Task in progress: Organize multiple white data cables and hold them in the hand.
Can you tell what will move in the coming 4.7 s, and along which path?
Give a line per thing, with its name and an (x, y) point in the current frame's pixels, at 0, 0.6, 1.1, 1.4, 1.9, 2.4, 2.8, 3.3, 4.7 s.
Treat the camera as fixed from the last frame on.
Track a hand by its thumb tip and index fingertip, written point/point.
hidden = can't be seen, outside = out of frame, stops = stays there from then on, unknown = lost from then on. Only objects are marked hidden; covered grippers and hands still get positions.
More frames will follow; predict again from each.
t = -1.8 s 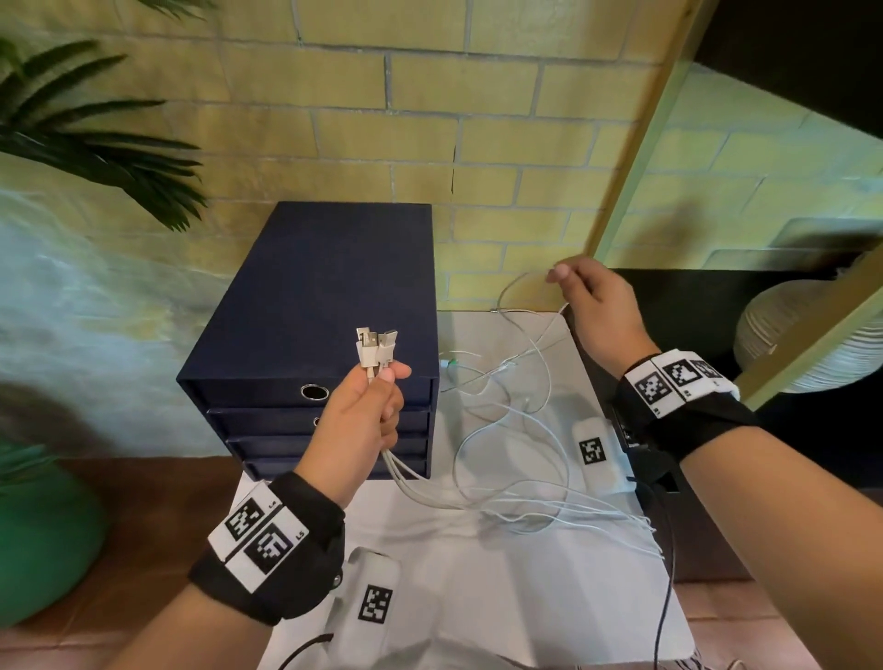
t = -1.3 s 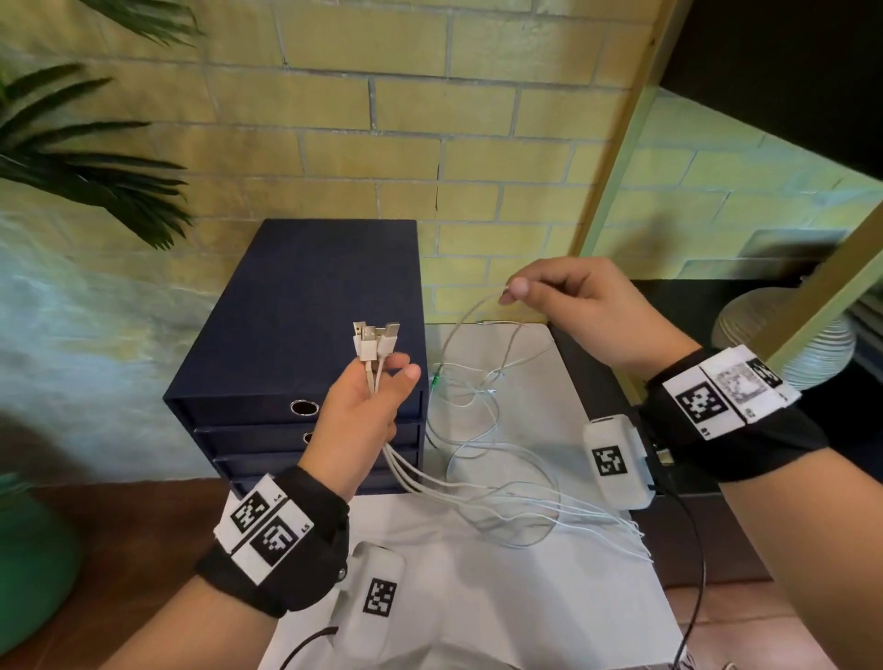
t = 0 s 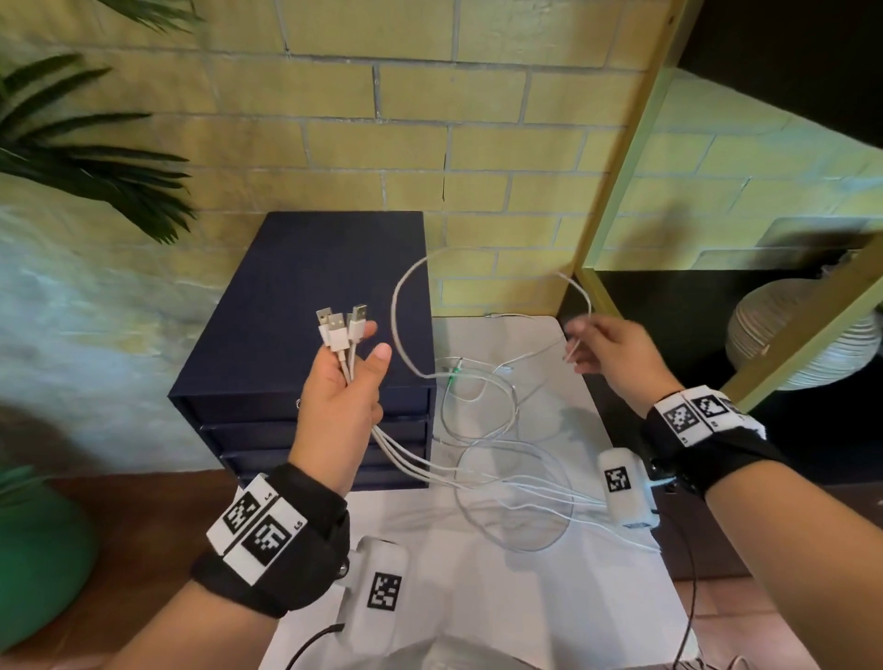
bundle of white data cables: (378, 435) (456, 462) (433, 433) (441, 430) (421, 434) (441, 428) (440, 431) (414, 417) (403, 432)
white data cable: (497, 256) (478, 241) (447, 276) (451, 268) (477, 283) (376, 313) (373, 314) (487, 364) (526, 318)
left hand: (376, 346)/(377, 328) (499, 386)/(498, 374) (426, 343)/(436, 364) (433, 338)/(441, 361) (411, 344)/(430, 352) (418, 357)/(448, 346) (428, 339)/(456, 357) (379, 317)/(397, 347) (395, 321)/(408, 329)
right hand: (578, 323)/(564, 331) (531, 264)/(533, 253) (530, 422)/(526, 435) (512, 393)/(496, 365) (585, 287)/(567, 302) (449, 394)/(458, 431) (436, 393)/(450, 438) (534, 388)/(533, 404) (555, 329)/(547, 344)

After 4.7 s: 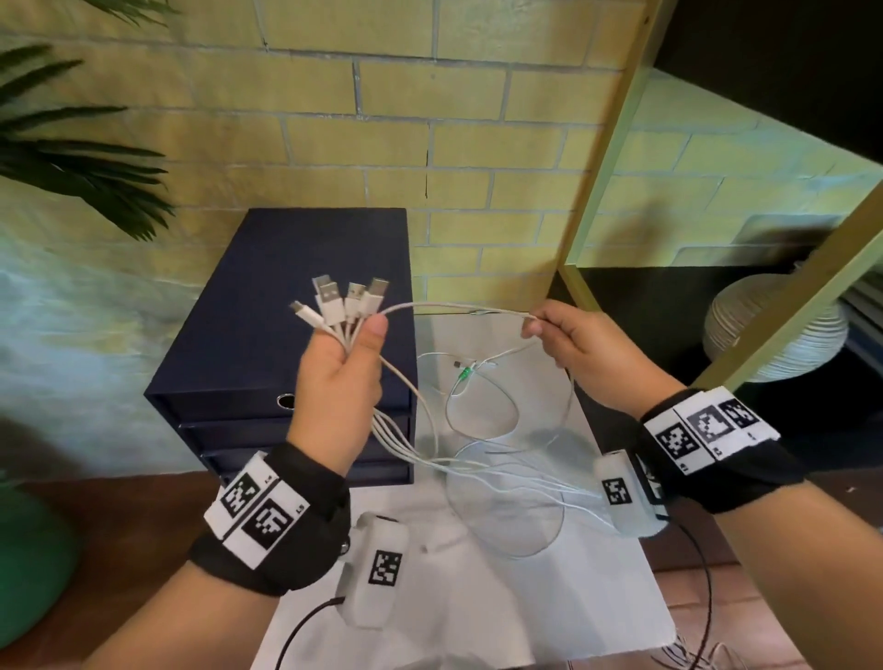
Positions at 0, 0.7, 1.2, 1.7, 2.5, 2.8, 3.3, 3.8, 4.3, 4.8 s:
bundle of white data cables: (382, 426) (421, 442) (418, 441) (421, 440) (379, 383) (366, 399) (399, 434) (400, 427) (403, 434) (425, 442)
white data cable: (504, 312) (611, 329) (635, 422) (669, 413) hidden hidden hidden hidden hidden hidden
white data cable with green tie: (469, 445) (469, 445) (469, 445) (469, 445) (469, 445) (469, 445) (469, 445) (505, 470) (484, 393) (488, 394)
left hand: (373, 316)/(386, 323) (398, 314)/(403, 332) (394, 312)/(390, 335) (370, 307)/(371, 367) (316, 256)/(330, 314) (327, 265)/(327, 319) (401, 330)/(415, 352) (400, 327)/(401, 355) (397, 326)/(398, 352) (413, 326)/(422, 351)
right hand: (533, 323)/(526, 338) (654, 307)/(619, 301) (640, 437)/(631, 452) (655, 473)/(657, 480) (523, 456)/(546, 471) (507, 459)/(505, 456) (515, 433)/(503, 422) (524, 440)/(526, 414) (506, 329)/(506, 312) (496, 367)/(498, 356)

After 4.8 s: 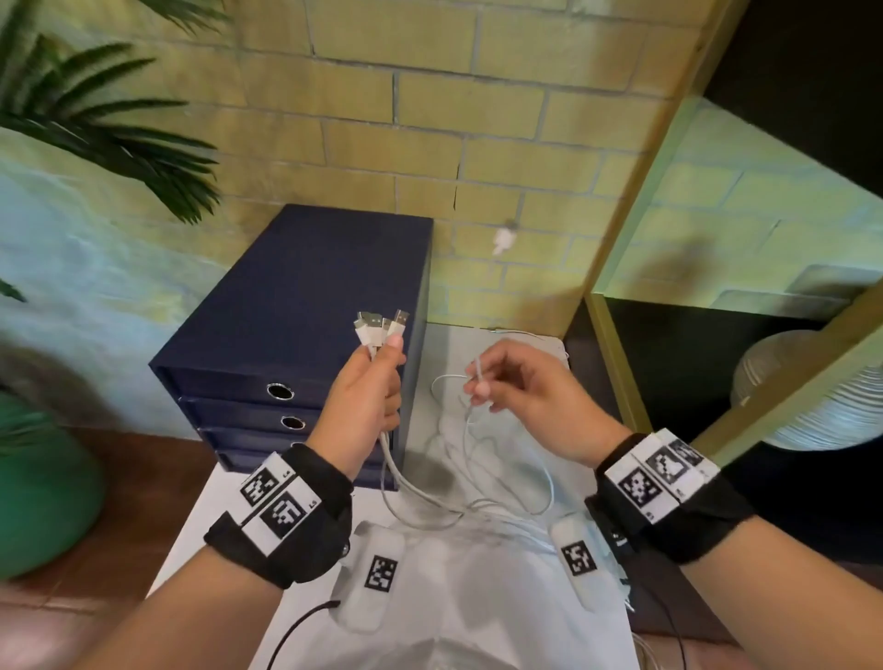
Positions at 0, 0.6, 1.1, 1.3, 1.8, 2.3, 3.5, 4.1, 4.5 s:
bundle of white data cables: (388, 453) (415, 466) (418, 459) (427, 454) (345, 449) (383, 467) (380, 439) (373, 437) (368, 440)
white data cable with green tie: (469, 414) (453, 451) (460, 449) (472, 436) (518, 364) (471, 378) (624, 213) (585, 545) (557, 488)
left hand: (395, 335)/(401, 361) (424, 358)/(412, 371) (406, 338)/(425, 377) (404, 341)/(416, 383) (317, 307)/(316, 353) (445, 358)/(433, 330) (373, 290)/(383, 323) (372, 290)/(378, 315) (342, 284)/(332, 342)
right hand: (475, 389)/(475, 378) (462, 456)/(446, 451) (460, 456)/(461, 469) (478, 439)/(475, 451) (551, 374)/(544, 377) (473, 390)/(491, 384) (615, 329)/(584, 315) (623, 575)/(625, 576) (593, 549)/(606, 533)

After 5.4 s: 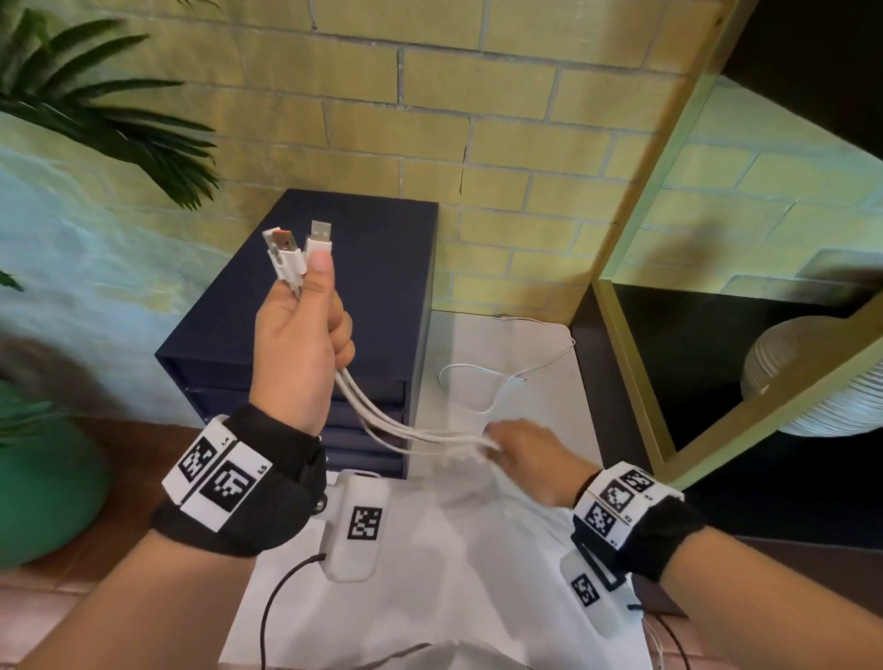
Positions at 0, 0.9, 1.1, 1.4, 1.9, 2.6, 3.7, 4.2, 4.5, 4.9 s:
bundle of white data cables: (362, 403) (362, 364) (364, 362) (366, 376) (368, 399) (391, 445) (421, 416) (360, 413) (340, 397) (320, 381)
thin white data cable: (513, 376) (513, 376) (502, 379) (492, 412) (483, 391) (516, 387) (508, 394) (559, 309) (559, 410) (546, 419)
left hand: (319, 248)/(314, 308) (372, 255)/(350, 292) (373, 258)/(352, 294) (373, 273)/(354, 309) (375, 279)/(355, 315) (391, 308)/(378, 344) (374, 282)/(400, 316) (307, 257)/(331, 289) (273, 215)/(302, 251) (281, 189)/(300, 226)
right hand: (480, 448)/(490, 453) (508, 395)/(505, 368) (508, 381)/(504, 373) (506, 408)/(501, 408) (495, 391)/(492, 387) (491, 337)/(491, 329) (520, 399)/(515, 418) (571, 317)/(558, 335) (573, 410)/(569, 436) (558, 417)/(570, 431)

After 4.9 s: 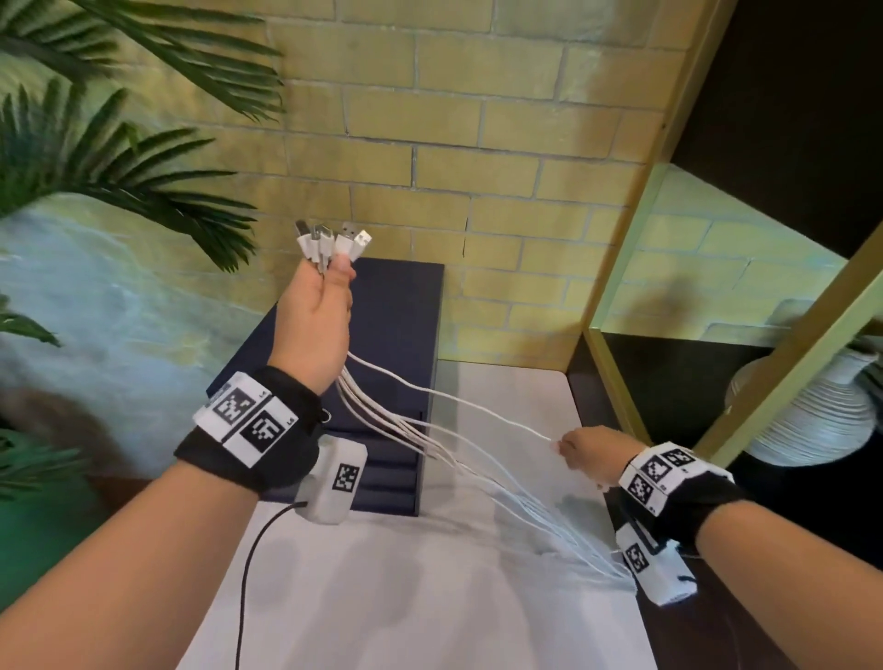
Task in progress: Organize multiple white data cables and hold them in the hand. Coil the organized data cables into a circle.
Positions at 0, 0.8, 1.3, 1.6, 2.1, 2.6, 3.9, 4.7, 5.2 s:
bundle of white data cables: (359, 401) (256, 340) (243, 351) (242, 354) (269, 354) (322, 330) (397, 306) (397, 339) (402, 359)
thin white data cable: (545, 438) (461, 450) (465, 475) (465, 486) hidden hidden hidden hidden hidden
left hand: (338, 253)/(348, 279) (203, 166)/(224, 198) (200, 181)/(221, 212) (209, 190)/(229, 219) (243, 193)/(252, 224) (295, 197)/(307, 240) (392, 338)/(387, 366) (430, 381)/(417, 420) (444, 407)/(426, 439)
right hand: (558, 445)/(569, 459) (538, 495)/(533, 501) (563, 491)/(548, 487) (578, 512)/(573, 505) (464, 390)/(469, 399) (282, 351)/(304, 338) (427, 241)/(426, 311) (457, 244)/(430, 279) (401, 284)/(436, 282)

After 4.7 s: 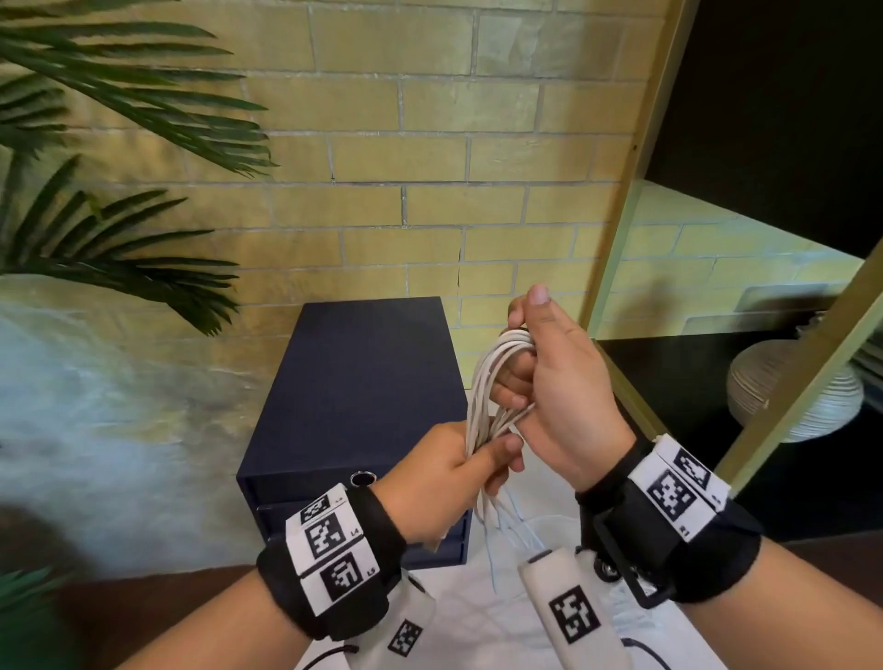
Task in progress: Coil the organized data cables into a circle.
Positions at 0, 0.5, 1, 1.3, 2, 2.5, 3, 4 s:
bundle of white data cables: (483, 394) (479, 412) (419, 359) (422, 363) (401, 358) (383, 347) (373, 329) (369, 335)
left hand: (520, 431)/(517, 476) (526, 454)/(513, 490) (459, 354)/(464, 403) (460, 358)/(463, 405) (439, 355)/(465, 380) (408, 334)/(429, 349) (399, 313)/(418, 327) (390, 316)/(409, 327)
right hand: (535, 290)/(516, 329) (470, 335)/(513, 329) (421, 450)/(431, 381) (431, 451)/(437, 393) (458, 418)/(451, 384) (500, 459)/(477, 401) (518, 471)/(492, 389) (522, 457)/(491, 388)

